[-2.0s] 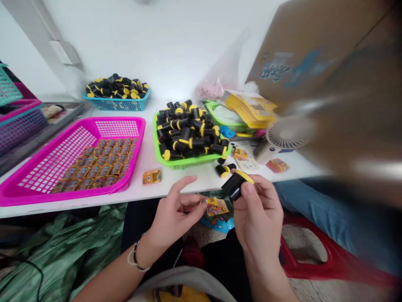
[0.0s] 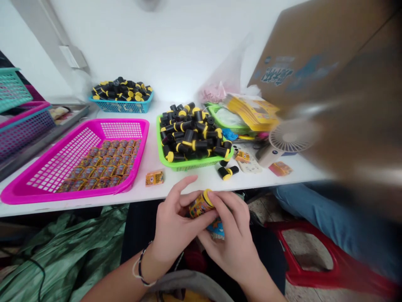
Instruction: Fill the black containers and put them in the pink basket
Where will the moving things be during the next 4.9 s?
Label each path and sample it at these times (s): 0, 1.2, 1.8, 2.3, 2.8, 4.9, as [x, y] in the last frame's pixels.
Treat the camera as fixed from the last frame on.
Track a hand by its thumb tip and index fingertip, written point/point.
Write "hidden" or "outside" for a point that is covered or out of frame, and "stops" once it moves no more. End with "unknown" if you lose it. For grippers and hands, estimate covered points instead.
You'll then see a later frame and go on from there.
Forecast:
black container with yellow lid: [202, 203] [203, 233] [204, 242] [203, 251] [194, 255] hidden
orange printed label sleeve: [199, 206] [195, 238] hidden hidden hidden hidden
left hand: [217, 213]/[196, 178] [234, 283]/[232, 198] [231, 288]/[225, 192] outside/[221, 188] outside/[232, 210] [128, 130]/[127, 130]
right hand: [207, 218]/[208, 195] [196, 277]/[207, 239] [212, 265]/[198, 252] [220, 266]/[198, 262] [215, 279]/[187, 266] [223, 173]/[224, 170]

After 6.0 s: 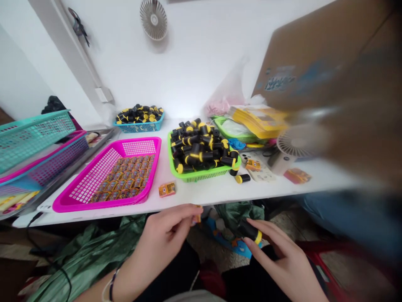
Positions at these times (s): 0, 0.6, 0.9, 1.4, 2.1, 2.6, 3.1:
black container with yellow lid: [251, 232] [262, 236] [265, 240] [255, 229] [237, 237] [235, 239] [216, 224]
orange printed label sleeve: [199, 216] [226, 238] [229, 245] [212, 234] [212, 238] [216, 241] [208, 228]
left hand: [187, 217]/[199, 210] [221, 229]/[216, 217] [221, 230]/[220, 233] [202, 218]/[210, 236] [208, 222]/[224, 229] [222, 243]/[231, 230] [227, 235]/[223, 215]
right hand: [248, 237]/[247, 222] [257, 248]/[268, 226] [260, 253]/[270, 231] [259, 239]/[259, 218] [239, 244]/[233, 221] [237, 249]/[234, 228] [217, 227]/[222, 207]

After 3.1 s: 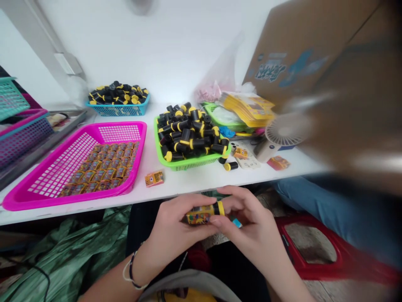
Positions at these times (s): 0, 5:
left hand: [219, 221]/[216, 202] [142, 135]/[140, 132]

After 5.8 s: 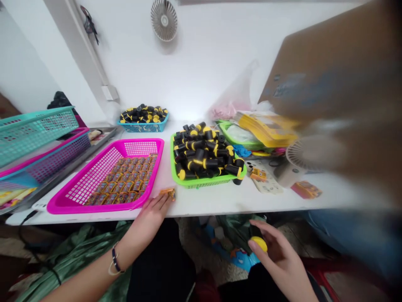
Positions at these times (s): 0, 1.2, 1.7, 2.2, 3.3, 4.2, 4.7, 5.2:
black container with yellow lid: [257, 239] [261, 262] [246, 270] [236, 256] [217, 262] [213, 260] [213, 273] [213, 277]
orange printed label sleeve: [167, 195] [210, 266] [218, 273] [214, 259] [207, 263] hidden hidden hidden
left hand: [158, 208]/[172, 199] [215, 260]/[215, 244] [210, 272]/[219, 224] [208, 256]/[220, 231] [227, 291]/[222, 245] [242, 290]/[227, 224] outside/[226, 224] outside/[223, 220]
right hand: [252, 240]/[254, 226] [254, 275]/[260, 241] [255, 266]/[239, 240] [229, 265]/[234, 237] [228, 273]/[223, 258] [219, 285]/[210, 261] [215, 297]/[209, 282] [221, 290]/[204, 283]

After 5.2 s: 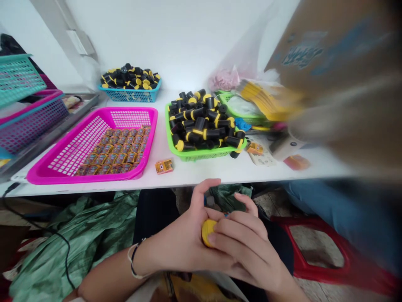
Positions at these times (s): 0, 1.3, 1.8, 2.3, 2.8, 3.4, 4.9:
black container with yellow lid: [235, 154] [235, 154] [238, 156] [240, 207] [241, 219] [274, 218] [233, 220]
orange printed label sleeve: hidden hidden hidden [164, 164] [181, 178] [225, 222] [219, 224]
left hand: [243, 276]/[224, 186] [140, 125]/[138, 122] [162, 138]/[167, 135] [158, 176]/[173, 168] [172, 187]/[185, 174] [234, 228]/[218, 208] [227, 238]/[218, 242]

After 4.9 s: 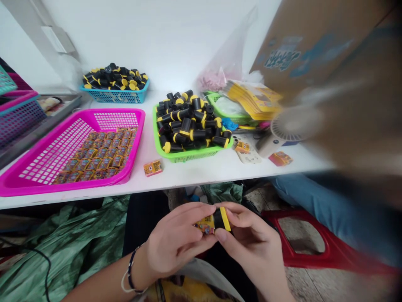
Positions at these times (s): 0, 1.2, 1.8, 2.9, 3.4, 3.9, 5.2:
black container with yellow lid: [217, 220] [208, 207] [199, 233] [189, 212] hidden hidden hidden
orange printed label sleeve: [205, 225] [206, 212] hidden hidden hidden hidden hidden
left hand: [213, 238]/[204, 243] [216, 211]/[212, 193] [208, 274]/[208, 186] [195, 234]/[193, 202] [116, 119]/[113, 116] [123, 121]/[122, 116] [158, 189]/[171, 173]
right hand: [219, 229]/[228, 228] [207, 221]/[211, 206] [203, 252]/[198, 242] [204, 228]/[194, 223] unknown

